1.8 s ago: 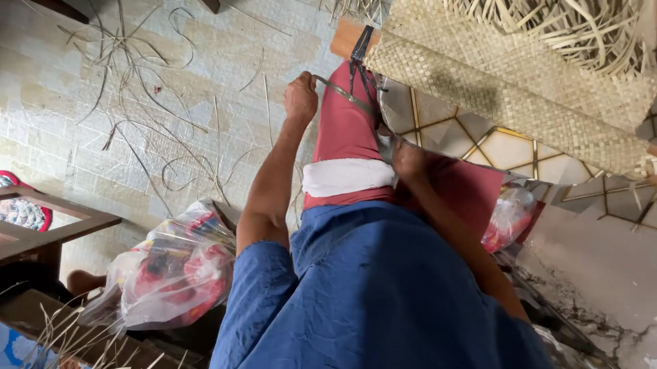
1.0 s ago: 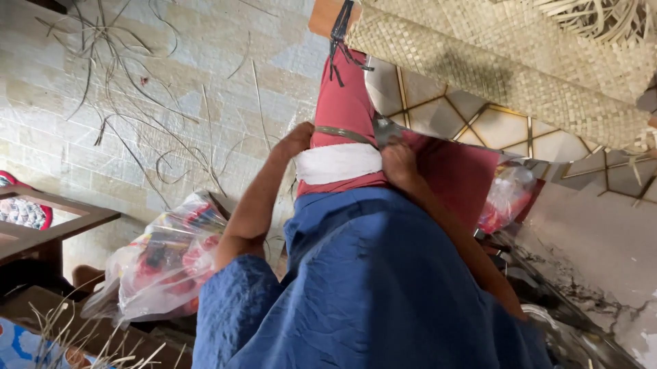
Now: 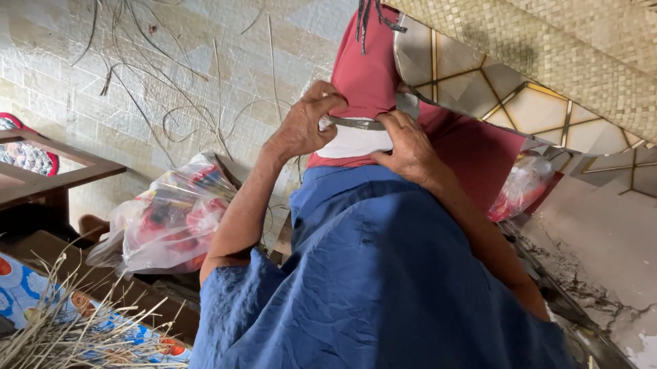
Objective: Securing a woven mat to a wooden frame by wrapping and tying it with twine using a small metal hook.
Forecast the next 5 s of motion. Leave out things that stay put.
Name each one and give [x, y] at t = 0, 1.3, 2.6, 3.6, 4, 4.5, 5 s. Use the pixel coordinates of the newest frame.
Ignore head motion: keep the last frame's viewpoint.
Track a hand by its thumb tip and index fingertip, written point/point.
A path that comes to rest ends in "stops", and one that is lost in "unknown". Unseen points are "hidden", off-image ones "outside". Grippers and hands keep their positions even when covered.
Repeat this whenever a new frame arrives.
woven straw mat with loose strands: [544, 46] [555, 13] outside stops
black twine: [368, 15] [368, 15] outside outside [378, 5] [382, 16] outside
left hand: [331, 127]/[348, 107] [356, 18]/outside [329, 13]/[339, 26] [368, 7]/[375, 27] [377, 97]/[361, 114] outside outside
right hand: [372, 154]/[376, 118] [452, 40]/outside [457, 9]/outside [456, 6]/outside [459, 6]/outside [460, 7]/outside [460, 7]/outside

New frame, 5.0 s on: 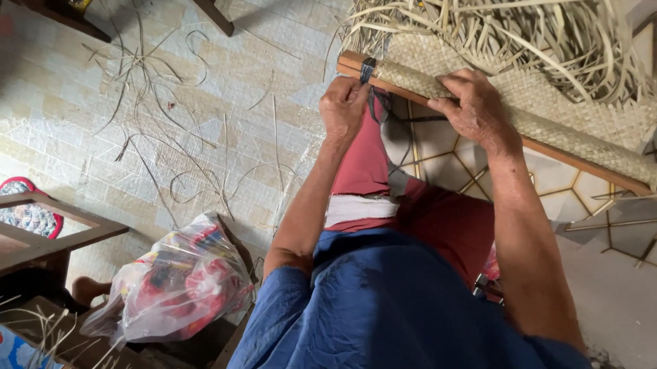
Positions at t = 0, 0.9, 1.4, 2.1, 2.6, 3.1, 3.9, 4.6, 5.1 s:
woven straw mat with loose strands: [518, 103] [520, 102] [521, 107] [506, 105] [512, 110] [499, 115] [499, 133] [522, 114] [529, 113]
wooden slat: [350, 59] [352, 60] [351, 66] [350, 76] [350, 80] [349, 85] [345, 86] [347, 79] [349, 78]
wooden slat: [532, 146] [535, 147] [536, 156] [511, 159] [508, 159] [506, 162] [504, 154] [498, 154] [556, 170]
black twine: [368, 82] [367, 75] [362, 79] [318, 85] [307, 74] [206, 176] [388, 224] [385, 219] [385, 219]
left hand: [364, 84]/[361, 95] [367, 84]/[364, 84] [332, 72]/[337, 77] [267, 84]/[263, 91] [280, 78]/[285, 62] [174, 166]/[179, 175] [271, 191]/[272, 191] [458, 138]/[480, 106] [461, 146]/[489, 102]
right hand: [431, 105]/[439, 77] [430, 104]/[439, 81] [428, 112]/[438, 87] [413, 118]/[432, 91] [412, 124]/[429, 96] [414, 128]/[430, 99] [505, 260]/[500, 247] [515, 155]/[518, 153] [510, 168]/[514, 156]

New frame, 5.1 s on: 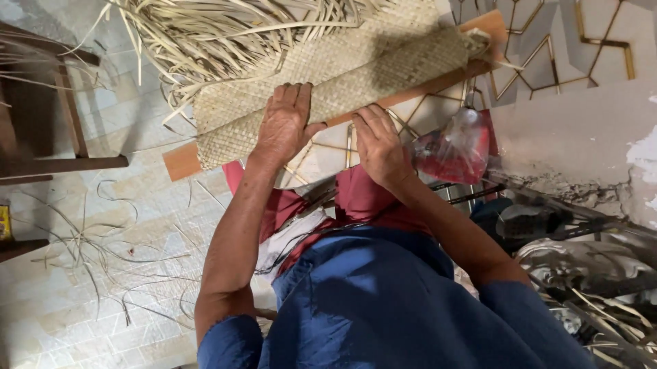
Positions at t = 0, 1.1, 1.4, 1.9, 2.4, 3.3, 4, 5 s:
woven straw mat with loose strands: [334, 74] [323, 68] [314, 60] [316, 60] [297, 61] [320, 59] [317, 48] [312, 42]
wooden slat: [182, 162] [182, 149] [179, 149] [181, 145] [178, 144] [175, 139] [163, 114] [163, 108]
wooden slat: [385, 103] [340, 140] stops
left hand: [322, 130]/[307, 84] [323, 117]/[303, 75] [294, 123]/[287, 91] [293, 120]/[289, 91] [297, 125]/[289, 91] [291, 117]/[279, 87] [271, 51]/[261, 59] [255, 102]/[247, 70]
right hand: [355, 127]/[350, 115] [363, 98]/[356, 56] [357, 96]/[353, 55] [267, 25]/[265, 25] outside [371, 86]/[370, 49] [356, 3]/[365, 4] [366, 48]/[371, 9]

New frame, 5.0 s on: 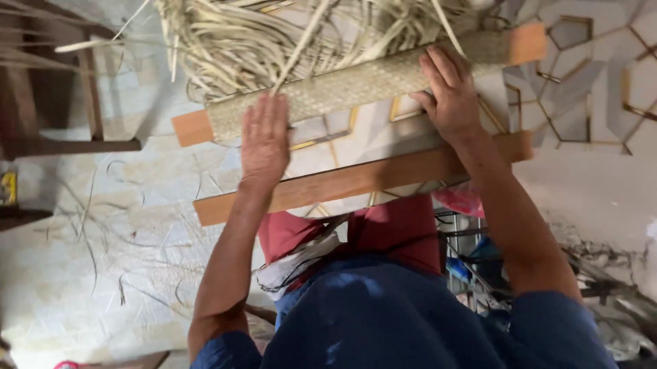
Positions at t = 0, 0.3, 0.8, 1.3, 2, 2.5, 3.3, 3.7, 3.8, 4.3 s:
woven straw mat with loose strands: [354, 82] [356, 80] [360, 114] [361, 103] [352, 82] [356, 81] [343, 79] [333, 86] [337, 85] [342, 84]
wooden slat: [193, 127] [192, 128] [198, 155] [180, 147] [191, 125] [195, 124] [192, 120] [202, 114] stops
left hand: [286, 129]/[283, 98] [255, 137]/[259, 99] [259, 154]/[265, 125] [266, 129]/[255, 115] [301, 103]/[281, 61] [375, 138]/[346, 81] [205, 137]/[197, 141] [208, 174]/[216, 171] [207, 161]/[213, 152] [227, 159]/[226, 168]
right hand: [408, 94]/[420, 58] [441, 82]/[451, 46] [447, 117]/[455, 84] [453, 87]/[475, 91] [452, 22]/[457, 32] [411, 29]/[422, 43] [411, 34]/[417, 42] [410, 33]/[416, 39] stops

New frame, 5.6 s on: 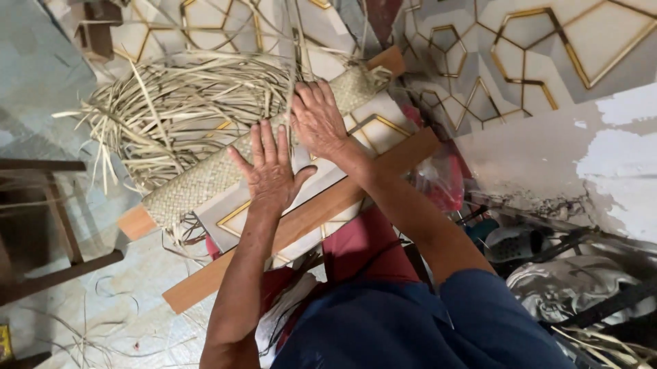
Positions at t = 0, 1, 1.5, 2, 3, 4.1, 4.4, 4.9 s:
woven straw mat with loose strands: [257, 144] [265, 144] [283, 134] [255, 151] [245, 158] [237, 137] [214, 125] [252, 127]
wooden slat: [135, 222] [143, 223] [141, 219] [131, 230] [140, 224] [387, 103] [375, 72] hidden
wooden slat: [308, 215] [308, 215] [308, 215] [308, 215] [308, 215] [251, 168] [246, 155] [257, 153]
left hand: [317, 172]/[282, 128] [297, 140]/[289, 116] [339, 150]/[305, 109] [167, 212]/[136, 204] [166, 227]/[143, 240] [216, 210]/[203, 187] [220, 188]/[203, 160] [229, 189]/[208, 160]
right hand: [285, 113]/[291, 94] [368, 77]/[368, 66] [339, 86]/[339, 77] [315, 102]/[319, 88] [312, 108]/[317, 89] [318, 93]/[332, 78] [305, 80]/[307, 77] [359, 42]/[345, 32]

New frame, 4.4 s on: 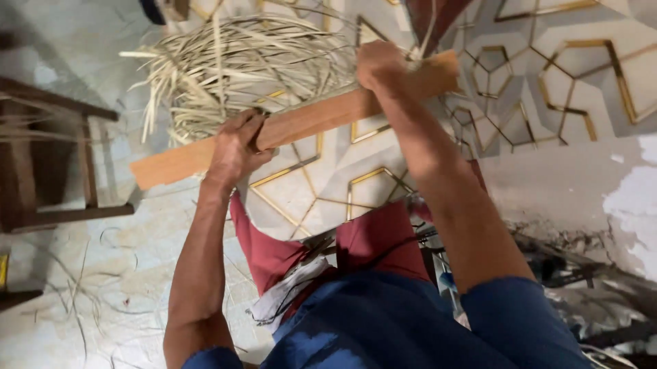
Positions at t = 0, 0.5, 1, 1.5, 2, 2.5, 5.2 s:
woven straw mat with loose strands: [277, 87] [311, 96] [300, 81] [300, 78] [296, 84] [300, 92] [320, 150]
wooden slat: [303, 120] [311, 122] [311, 113] [313, 111] [313, 110] [329, 108] [327, 167]
left hand: [273, 146]/[266, 115] [278, 151]/[267, 118] [273, 148]/[260, 113] [281, 145]/[268, 107] [284, 143]/[270, 109] [148, 168]/[142, 159] unknown
right hand: [367, 64]/[368, 62] [427, 36]/[416, 25] [449, 52]/[444, 47] [449, 51]/[438, 47] [431, 57]/[430, 53] [406, 38]/[411, 42] [218, 206]/[224, 204]

